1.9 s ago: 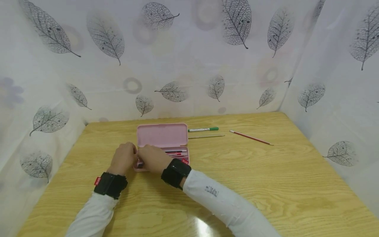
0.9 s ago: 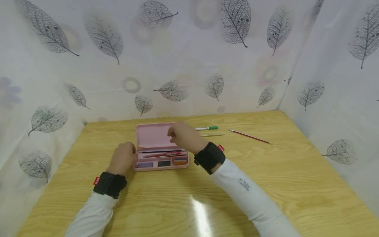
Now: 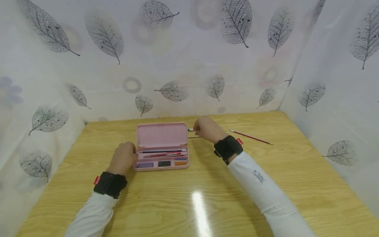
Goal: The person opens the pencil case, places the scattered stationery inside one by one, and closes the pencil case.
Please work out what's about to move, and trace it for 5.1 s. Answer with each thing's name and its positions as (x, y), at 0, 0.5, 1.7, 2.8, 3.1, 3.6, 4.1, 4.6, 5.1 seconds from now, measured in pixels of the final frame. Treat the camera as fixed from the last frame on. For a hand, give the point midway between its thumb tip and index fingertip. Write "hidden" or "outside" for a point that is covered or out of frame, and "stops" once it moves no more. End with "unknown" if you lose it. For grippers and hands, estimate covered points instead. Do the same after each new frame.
thin pale green pencil: (196, 137) (196, 137) (196, 138) (197, 140) (198, 141) (203, 137) (201, 137) (192, 140) (178, 141)
right hand: (194, 133) (197, 133) (196, 136) (197, 139) (199, 139) (204, 136) (205, 136) (196, 138) (181, 139)

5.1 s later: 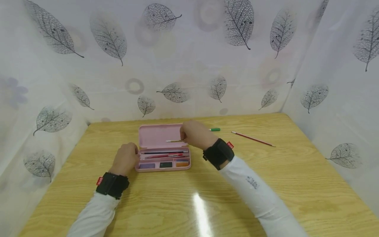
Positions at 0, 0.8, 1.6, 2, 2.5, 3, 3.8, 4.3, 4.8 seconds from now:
thin pale green pencil: (182, 140) (166, 146) (160, 149) (157, 150) (156, 150) (155, 151) (156, 153) (163, 152) (163, 152)
right hand: (183, 140) (172, 143) (161, 147) (159, 149) (157, 149) (155, 150) (156, 150) (162, 144) (180, 133)

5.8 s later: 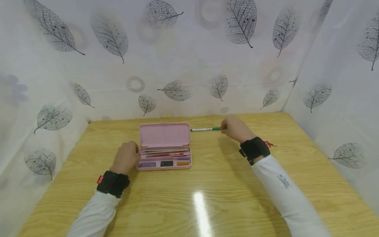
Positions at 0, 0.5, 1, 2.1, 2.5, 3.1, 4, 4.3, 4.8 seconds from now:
red pencil with white eraser tip: (270, 144) (270, 144) (270, 144) (252, 136) (252, 136) (248, 132) (227, 130) (215, 132) (192, 135)
right hand: (221, 131) (236, 129) (248, 131) (249, 137) (249, 138) (245, 132) (225, 130) (212, 132) (191, 135)

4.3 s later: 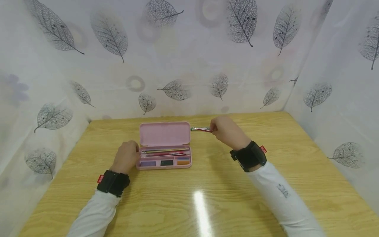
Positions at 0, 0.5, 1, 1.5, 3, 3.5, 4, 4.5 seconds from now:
red pencil with white eraser tip: (214, 132) (192, 135) (183, 135) (172, 141) (160, 148) (159, 149) (164, 151) (164, 151)
right hand: (212, 132) (191, 134) (181, 134) (171, 140) (159, 147) (159, 148) (160, 147) (167, 137)

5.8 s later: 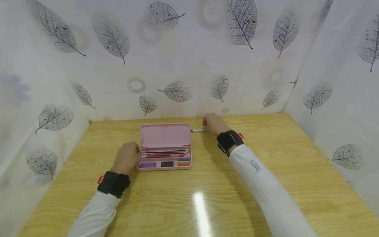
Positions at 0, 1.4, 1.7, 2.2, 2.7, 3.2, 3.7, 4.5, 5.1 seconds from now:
white marker with green cap: (204, 130) (207, 131) (205, 125) (191, 123) (170, 139) (161, 151) (161, 154) (163, 157) (163, 156)
right hand: (204, 127) (207, 130) (204, 125) (190, 124) (168, 140) (160, 150) (161, 153) (163, 155) (179, 133)

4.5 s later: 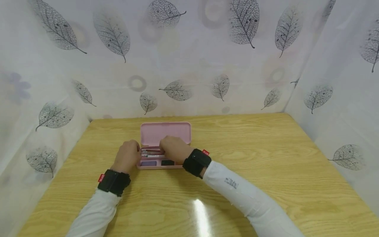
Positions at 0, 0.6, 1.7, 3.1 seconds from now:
pink pencil case: (166, 145) (166, 145) (166, 146) (167, 153)
right hand: (164, 153) (179, 132) (187, 126) (183, 146)

